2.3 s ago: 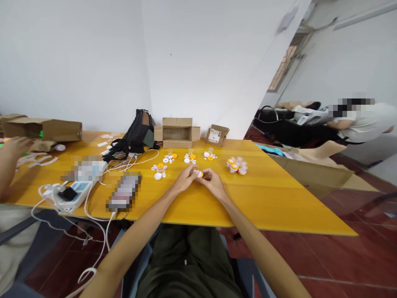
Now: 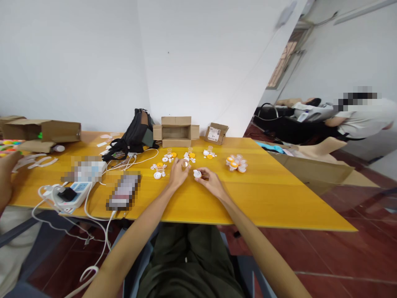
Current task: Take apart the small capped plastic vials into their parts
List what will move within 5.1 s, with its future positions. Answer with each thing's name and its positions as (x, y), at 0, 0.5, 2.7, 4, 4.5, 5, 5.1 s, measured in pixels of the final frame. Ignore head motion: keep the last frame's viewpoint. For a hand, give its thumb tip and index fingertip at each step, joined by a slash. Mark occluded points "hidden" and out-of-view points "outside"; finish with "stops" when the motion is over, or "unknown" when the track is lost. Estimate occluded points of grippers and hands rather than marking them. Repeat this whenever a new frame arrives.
left hand: (188, 167)/(189, 164) (187, 170)/(188, 166) (171, 168)/(174, 167) (185, 179)/(186, 177) (196, 176)/(197, 174) (196, 173)/(196, 179) (196, 173)/(196, 179)

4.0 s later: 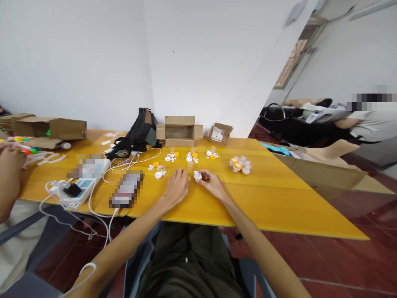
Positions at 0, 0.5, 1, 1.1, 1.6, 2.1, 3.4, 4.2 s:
orange and white vial body: (198, 176) (199, 176) (199, 176) (199, 176) (193, 170) (189, 169) (197, 174) (196, 171)
left hand: (187, 179)/(188, 177) (198, 176)/(199, 174) (198, 173)/(198, 179) (199, 173)/(198, 179) (195, 168)/(195, 173) (191, 170)/(191, 171) (200, 174)/(198, 173) (197, 172)/(196, 170)
right hand: (194, 180)/(195, 176) (195, 180)/(196, 176) (195, 178)/(196, 176) (195, 178)/(196, 177) (199, 176)/(198, 172) (202, 175)/(203, 173) (201, 175)/(197, 178) (198, 170)/(197, 178)

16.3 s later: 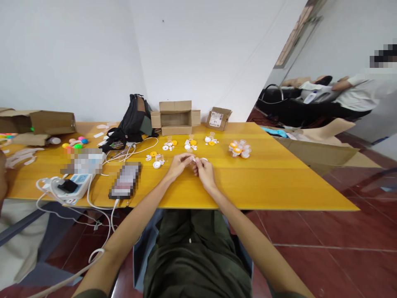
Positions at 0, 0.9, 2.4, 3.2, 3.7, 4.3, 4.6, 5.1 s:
left hand: (196, 158)/(195, 159) (189, 154)/(189, 154) (194, 167)/(196, 162) (193, 167)/(196, 163) (195, 167)/(195, 162) (192, 165)/(192, 158) (194, 167)/(196, 159) (197, 168)/(197, 161)
right hand: (194, 156)/(194, 166) (196, 154)/(193, 166) (193, 165)/(195, 160) (193, 163)/(194, 161) (195, 161)/(195, 160) (202, 162)/(198, 160) (199, 163)/(190, 161) (198, 165)/(192, 166)

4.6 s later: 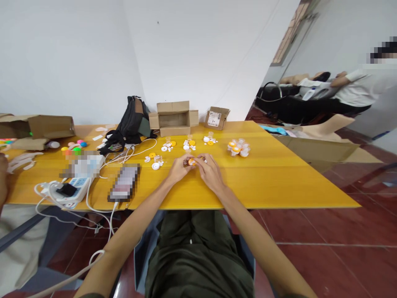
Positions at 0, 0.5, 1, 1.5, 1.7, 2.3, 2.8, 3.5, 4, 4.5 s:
left hand: (193, 168)/(195, 160) (196, 169)/(197, 161) (195, 168)/(195, 161) (191, 161)/(190, 154) (193, 163)/(192, 156) (191, 171)/(196, 171) (193, 169)/(197, 166) (193, 165)/(194, 157) (193, 170)/(198, 166) (197, 169)/(200, 163)
right hand: (199, 163)/(189, 162) (197, 165)/(192, 166) (198, 164)/(196, 166) (197, 162)/(196, 165) (198, 161)/(195, 163) (195, 166)/(190, 169) (197, 163)/(194, 165) (199, 161)/(196, 163) (195, 164)/(192, 167) (197, 163)/(194, 166)

